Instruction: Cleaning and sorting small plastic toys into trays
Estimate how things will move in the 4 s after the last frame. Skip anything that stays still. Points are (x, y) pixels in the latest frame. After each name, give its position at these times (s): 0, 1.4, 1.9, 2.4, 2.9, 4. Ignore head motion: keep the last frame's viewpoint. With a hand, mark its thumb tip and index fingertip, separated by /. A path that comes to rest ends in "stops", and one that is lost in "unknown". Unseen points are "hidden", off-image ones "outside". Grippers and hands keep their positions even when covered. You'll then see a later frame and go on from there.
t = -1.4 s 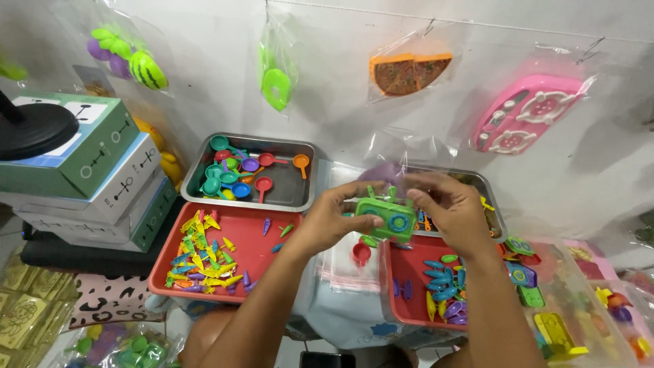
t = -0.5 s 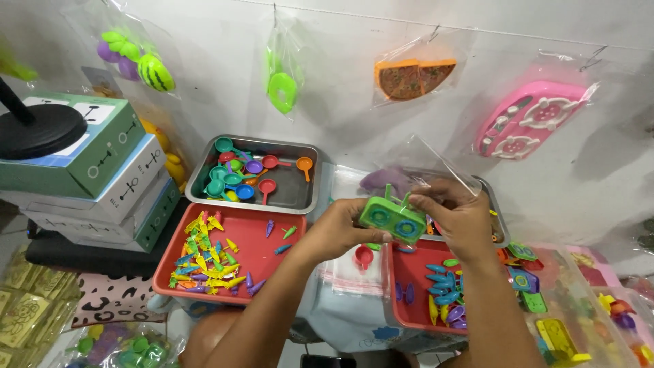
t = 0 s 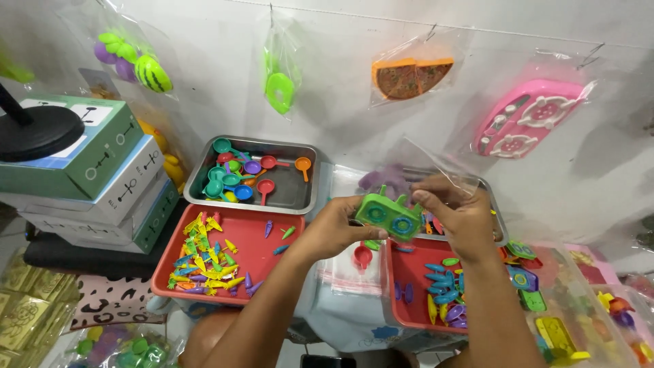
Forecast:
clear plastic bag: (411, 190) (402, 187) (409, 199) (358, 203) (341, 177) (348, 177)
green toy stove: (389, 217) (385, 213) (379, 232) (344, 247) (334, 206) (338, 219)
teal toy pan: hidden hidden hidden (346, 214) (346, 214) (404, 193)
left hand: (384, 238)/(385, 217) (381, 233)/(383, 210) (369, 251)/(377, 230) (358, 179)/(365, 174) (343, 167)/(350, 162) (341, 167)/(349, 155)
right hand: (415, 195)/(415, 188) (411, 204)/(409, 189) (449, 179)/(444, 159) (375, 203)/(371, 182) (363, 244)/(357, 231) (406, 179)/(398, 184)

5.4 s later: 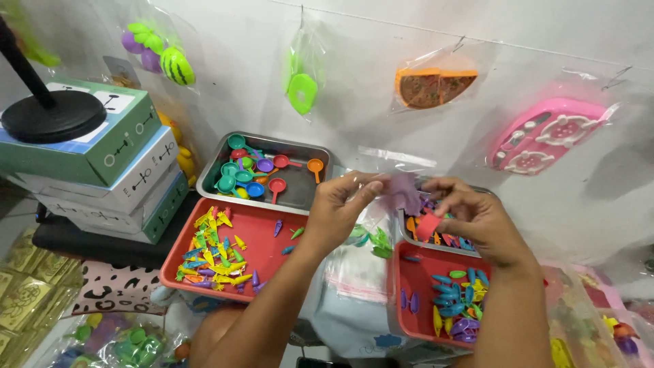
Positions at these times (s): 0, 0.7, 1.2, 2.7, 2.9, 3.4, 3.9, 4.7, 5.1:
clear plastic bag: (376, 196) (386, 213) (390, 212) (413, 194) (423, 193) (422, 190) (422, 182) (408, 178) (404, 168)
green toy stove: (357, 234) (367, 246) (375, 244) (386, 240) (390, 239) (403, 248) (404, 252) (393, 235) (380, 223)
red toy pan: (428, 224) (430, 206) (431, 191) (421, 172) (415, 204) (413, 198) (404, 217) (378, 209) (364, 198)
left hand: (381, 185)/(388, 180) (393, 200)/(393, 192) (399, 205)/(397, 196) (401, 224)/(402, 215) (399, 228)/(400, 222) (410, 250)/(412, 228) (407, 250)/(409, 227) (398, 220)/(395, 206) (388, 205)/(386, 193)
right hand: (433, 228)/(439, 217) (430, 210)/(441, 196) (436, 201)/(448, 190) (433, 190)/(434, 180) (440, 187)/(436, 179) (436, 187)/(433, 184) (427, 188)/(426, 184) (405, 199)/(407, 190) (430, 181)/(420, 170)

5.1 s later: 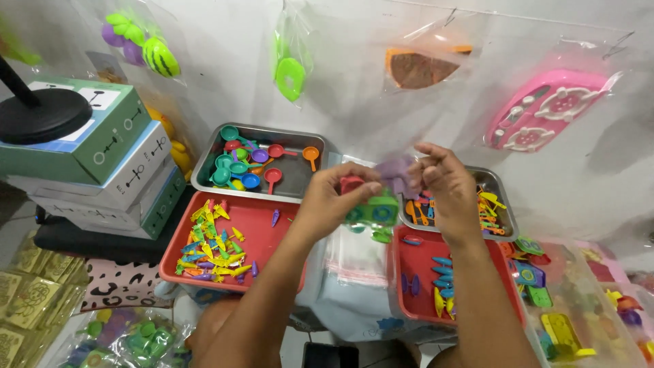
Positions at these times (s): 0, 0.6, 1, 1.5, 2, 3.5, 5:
clear plastic bag: (393, 153) (374, 144) (379, 145) (386, 164) (409, 190) (401, 172) (390, 153)
green toy stove: (372, 211) (352, 211) (358, 214) (364, 221) (380, 232) (364, 231) (371, 217)
red toy pan: (352, 186) (336, 184) (341, 187) (351, 195) (366, 212) (358, 198) (351, 190)
teal toy pan: hidden (351, 230) (404, 186) (474, 161) (492, 151) (393, 177) (381, 194)
left hand: (378, 192)/(377, 179) (362, 191)/(363, 177) (369, 195)/(370, 180) (377, 207)/(378, 193) (387, 225)/(391, 214) (380, 215)/(377, 191) (379, 198)/(377, 177)
right hand: (421, 165)/(411, 154) (363, 213)/(359, 207) (405, 183)/(399, 177) (497, 143)/(488, 144) (506, 159)/(519, 151) (429, 164)/(426, 164) (390, 197)/(392, 182)

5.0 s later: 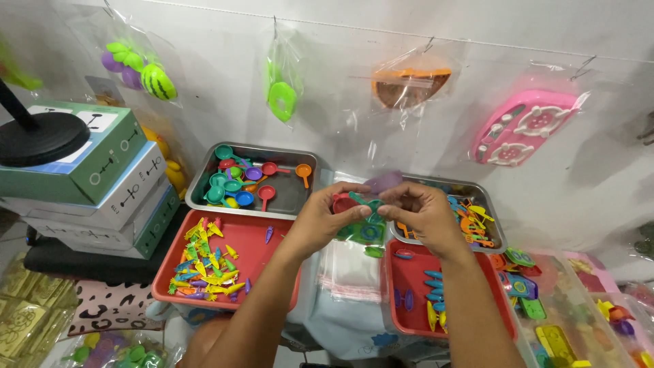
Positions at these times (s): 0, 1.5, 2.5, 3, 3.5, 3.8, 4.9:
clear plastic bag: (380, 169) (363, 163) (368, 216) (369, 217) (367, 214) (366, 212) (345, 165)
green toy stove: (363, 231) (353, 220) (358, 245) (355, 246) (358, 244) (355, 243) (344, 204)
red toy pan: (343, 204) (335, 197) (353, 236) (354, 235) (352, 236) (347, 232) (329, 181)
teal toy pan: (372, 209) (364, 200) (375, 237) (376, 239) (373, 235) (372, 235) (350, 182)
pair of plump green toy vegetables: (375, 250) (415, 190) (395, 192) (403, 181) (384, 191) (370, 231) (358, 176)
left hand: (370, 212)/(368, 192) (357, 199)/(356, 188) (373, 202)/(379, 195) (381, 213)/(382, 203) (369, 198)/(372, 191) (371, 199)/(371, 186) (349, 189)/(341, 169)
right hand: (381, 211)/(382, 197) (421, 193)/(423, 180) (403, 194)/(402, 186) (407, 185)/(410, 175) (415, 190)/(444, 143) (381, 206)/(383, 193) (338, 271)/(341, 265)

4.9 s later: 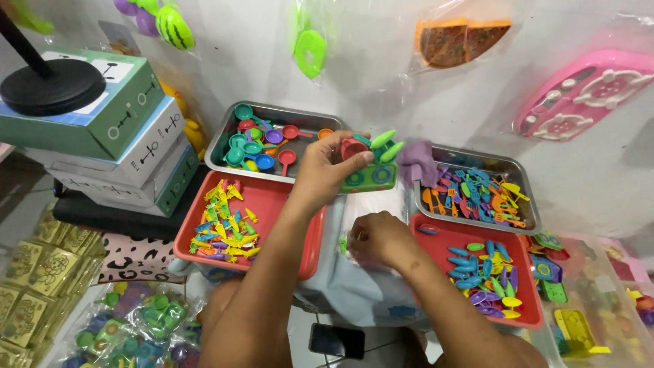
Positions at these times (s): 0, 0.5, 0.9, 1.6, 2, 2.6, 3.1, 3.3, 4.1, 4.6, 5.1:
clear plastic bag: (372, 133) (374, 131) (373, 127) (408, 152) (404, 139) (429, 168) (437, 195) (435, 195) (409, 179) (431, 156) (427, 153)
green toy stove: (368, 177) (371, 179) (369, 179) (396, 210) (394, 193) (398, 214) (406, 225) (407, 228) (395, 215) (402, 218) (401, 215)
red toy pan: (353, 150) (354, 151) (353, 152) (382, 178) (377, 168) (388, 194) (396, 207) (397, 206) (384, 202) (390, 187) (391, 188)
teal toy pan: (376, 152) (379, 153) (377, 154) (404, 186) (398, 175) (406, 202) (414, 212) (413, 211) (407, 204) (414, 194) (413, 194)
pair of plump green toy vegetables: (386, 146) (387, 146) (385, 146) (413, 184) (407, 169) (419, 207) (426, 221) (424, 225) (416, 204) (430, 197) (427, 196)
pair of green toy carrots: (343, 244) (376, 218) (413, 188) (418, 178) (410, 160) (547, 140) (490, 166) (472, 164) (412, 160) (424, 152) (407, 172)
left hand: (374, 160)/(367, 137) (373, 158)/(367, 141) (370, 160)/(367, 142) (403, 185)/(398, 182) (399, 168)/(393, 161) (401, 208)/(405, 193) (408, 223)/(414, 208) (417, 217)/(423, 206) (402, 174)/(406, 168) (410, 197)/(412, 182) (411, 199)/(410, 184)
right hand: (354, 246)/(357, 240) (380, 225)/(381, 224) (425, 192)/(421, 163) (420, 185)/(420, 154) (414, 178)/(416, 165) (540, 158)/(556, 145) (489, 177)/(490, 165) (472, 172)/(472, 162) (416, 174)/(420, 149) (436, 159)/(429, 149) (419, 176)/(420, 158)

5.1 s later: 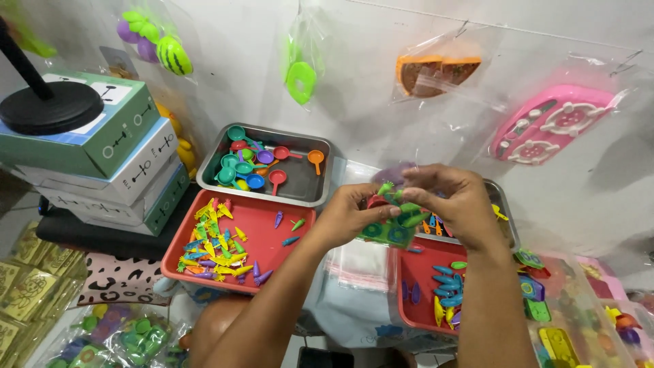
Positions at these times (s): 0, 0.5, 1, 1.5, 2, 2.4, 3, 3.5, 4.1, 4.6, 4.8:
clear plastic bag: (411, 174) (414, 172) (417, 176) (414, 174) (400, 170) (396, 181) (375, 204) (376, 205) (380, 210) (390, 200) (387, 188)
green toy stove: (387, 232) (393, 228) (392, 222) (391, 233) (382, 222) (379, 225) (367, 228) (368, 231) (376, 221) (388, 220) (386, 208)
red toy pan: (378, 205) (382, 205) (382, 205) (382, 205) (375, 199) (371, 211) (359, 213) (359, 216) (369, 207) (374, 189) (368, 180)
teal toy pan: (399, 212) (400, 211) (402, 210) (403, 209) (396, 204) (392, 214) (378, 218) (379, 221) (387, 211) (397, 195) (392, 184)
pair of plump green toy vegetables: (412, 214) (410, 210) (409, 209) (411, 210) (405, 204) (400, 213) (383, 218) (383, 220) (391, 211) (405, 190) (399, 176)
pair of green toy carrots: (391, 191) (389, 183) (388, 186) (389, 188) (387, 183) (384, 200) (368, 205) (367, 207) (376, 199) (385, 174) (375, 163)
left hand: (396, 217)/(396, 203) (398, 226)/(398, 191) (397, 230)/(394, 172) (396, 232)/(397, 176) (387, 195)/(388, 173) (381, 187)/(385, 182) (360, 187)/(360, 187) (356, 185)/(355, 178) (364, 202)/(366, 189) (387, 208)/(385, 188) (381, 195)/(377, 178)
right hand: (404, 195)/(405, 178) (396, 193)/(399, 179) (398, 187)/(396, 185) (400, 189)/(403, 176) (425, 180)/(419, 176) (418, 194)/(415, 190) (400, 201)/(415, 178) (404, 201)/(411, 186) (400, 207)/(398, 197) (407, 197)/(414, 167) (394, 208)/(403, 179)

